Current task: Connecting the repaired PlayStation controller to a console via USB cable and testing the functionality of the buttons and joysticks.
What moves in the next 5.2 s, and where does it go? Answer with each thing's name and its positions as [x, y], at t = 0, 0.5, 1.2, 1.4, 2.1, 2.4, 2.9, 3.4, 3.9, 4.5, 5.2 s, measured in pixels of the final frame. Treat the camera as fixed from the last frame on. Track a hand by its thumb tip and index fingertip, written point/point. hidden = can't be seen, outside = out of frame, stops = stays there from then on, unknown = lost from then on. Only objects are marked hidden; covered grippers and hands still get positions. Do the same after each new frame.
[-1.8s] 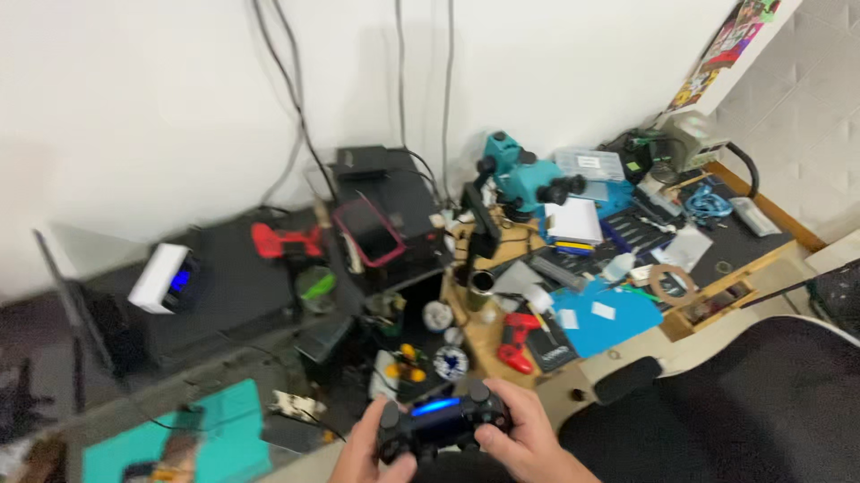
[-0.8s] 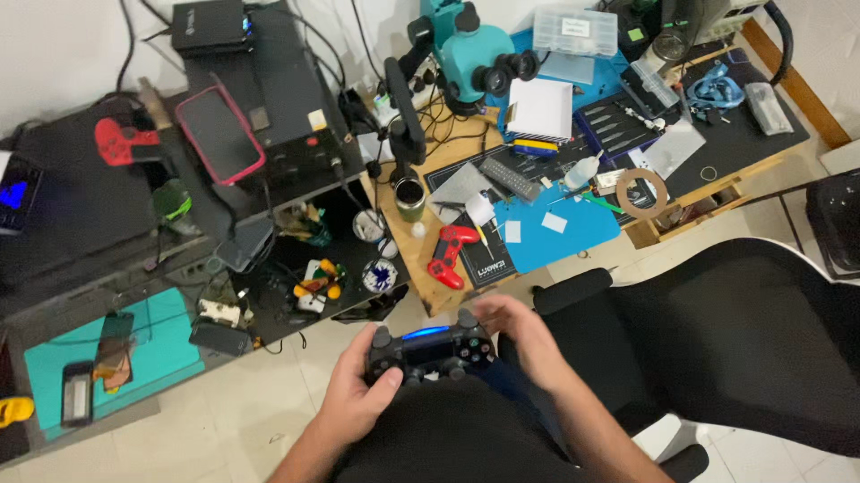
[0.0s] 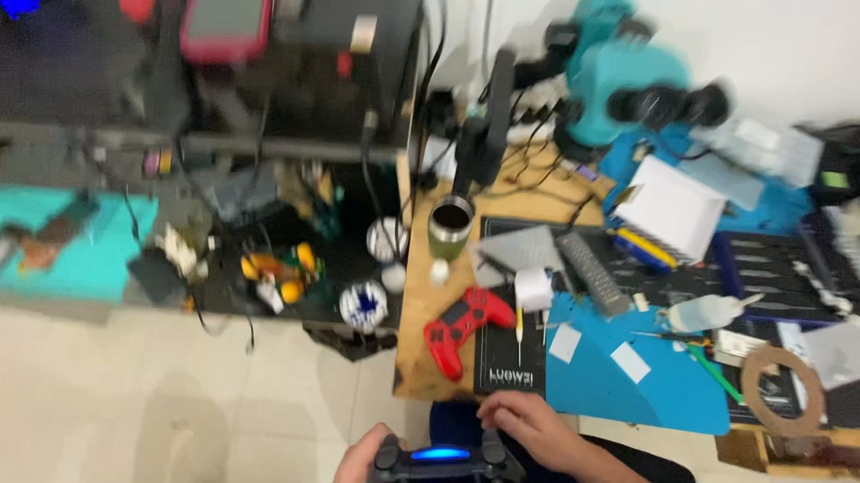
black PlayStation controller: [442, 468] outside [621, 366] [623, 352] [619, 345] [618, 350] [617, 347] [601, 373] [625, 357] [631, 352] [633, 347]
left hand: [405, 458]/[392, 471] outside [598, 378]/[582, 347] [595, 362]/[591, 350] [594, 352]/[591, 351] [593, 358]/[585, 353] [500, 445]/[488, 434] [431, 448]/[422, 453] [584, 372]/[566, 342] [608, 357]/[600, 346] [608, 357]/[595, 339]
right hand: [494, 418]/[483, 426] outside [682, 395]/[647, 357] [684, 374]/[649, 364] [671, 355]/[640, 352] [674, 359]/[641, 358] [674, 367]/[647, 342] [654, 379]/[638, 364] [685, 377]/[669, 346] [674, 367]/[653, 364] [689, 367]/[653, 352]

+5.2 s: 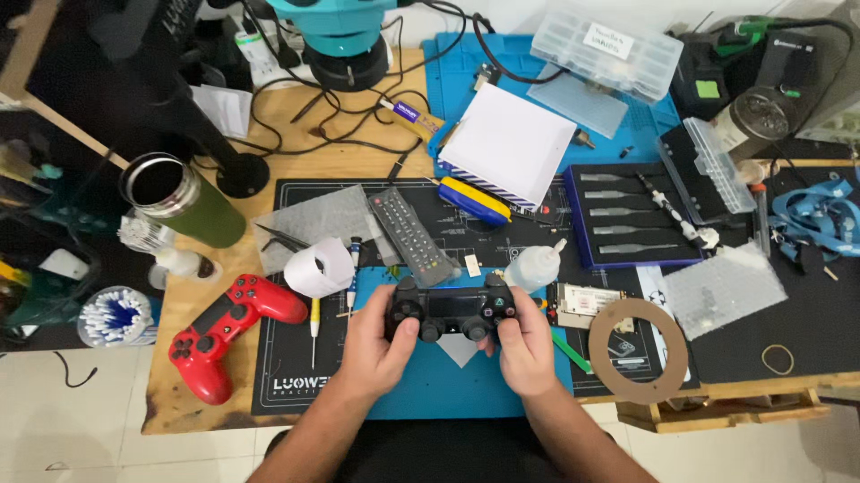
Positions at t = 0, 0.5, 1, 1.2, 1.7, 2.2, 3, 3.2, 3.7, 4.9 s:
left hand: [415, 326]/[415, 304] [413, 323]/[413, 314] [413, 336]/[399, 304] [416, 327]/[414, 300] [415, 333]/[403, 300] [414, 334]/[402, 303] [413, 334]/[403, 303] [413, 333]/[397, 301] [413, 332]/[405, 302] [413, 331]/[410, 309]
right hand: [508, 325]/[484, 310] [505, 322]/[481, 309] [496, 333]/[482, 320] [490, 329]/[478, 319] [490, 332]/[479, 310] [488, 334]/[483, 305] [488, 335]/[479, 309] [489, 336]/[479, 307] [489, 334]/[480, 305] [491, 334]/[480, 290]

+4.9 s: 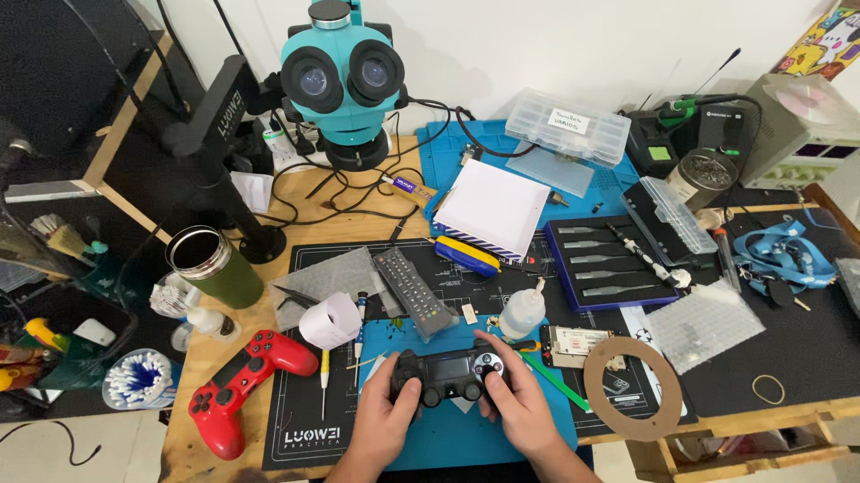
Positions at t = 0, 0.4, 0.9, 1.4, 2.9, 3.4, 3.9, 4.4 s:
right hand: [489, 378]/[477, 340] [489, 379]/[476, 340] [489, 379]/[477, 341] [489, 379]/[477, 340] [486, 380]/[477, 373] [489, 375]/[475, 371] [488, 376]/[476, 377] [489, 374]/[477, 367]

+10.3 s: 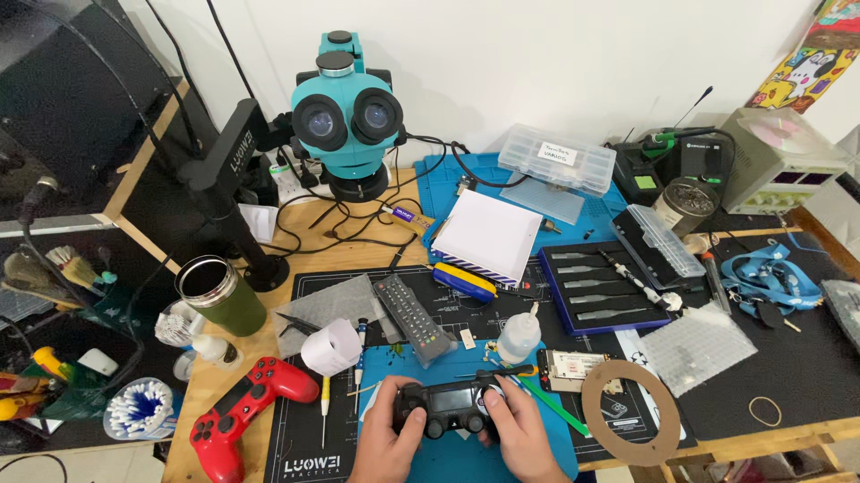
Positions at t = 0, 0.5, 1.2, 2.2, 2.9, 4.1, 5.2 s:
left hand: [424, 409]/[423, 397] [422, 408]/[422, 381] [423, 406]/[424, 382] [424, 412]/[423, 398] [409, 401]/[420, 385] [410, 398]/[420, 376] [410, 400]/[421, 378]
right hand: [488, 395]/[476, 399] [489, 394]/[477, 401] [499, 397]/[491, 386] [495, 399]/[485, 390] [493, 397]/[477, 394] [490, 393]/[477, 366] [490, 395]/[476, 381]

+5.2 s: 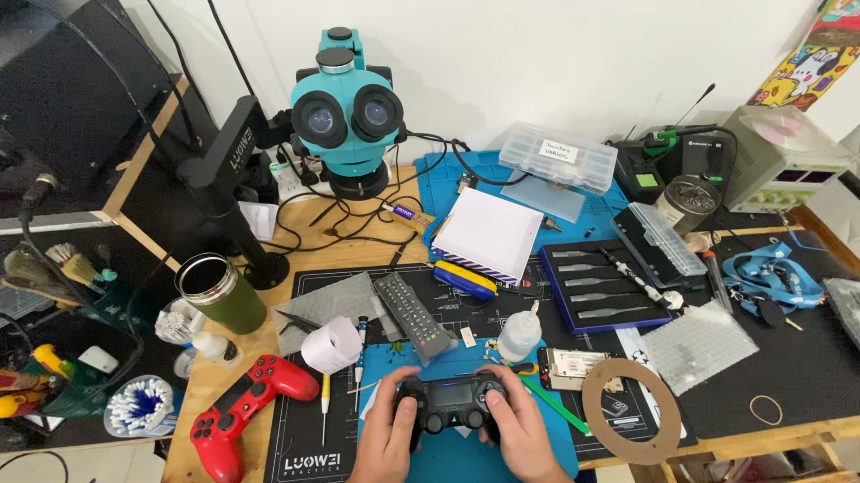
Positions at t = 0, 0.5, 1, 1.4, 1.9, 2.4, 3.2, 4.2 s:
left hand: [410, 398]/[421, 376] [411, 397]/[421, 375] [410, 399]/[417, 370] [400, 404]/[395, 368] [417, 431]/[399, 388] [422, 431]/[404, 394] stops
right hand: [490, 393]/[476, 379] [491, 392]/[475, 366] [492, 397]/[484, 362] [487, 414]/[491, 361] [499, 418]/[504, 366] [502, 426]/[511, 377] [461, 465]/[455, 428] [461, 455]/[453, 422]

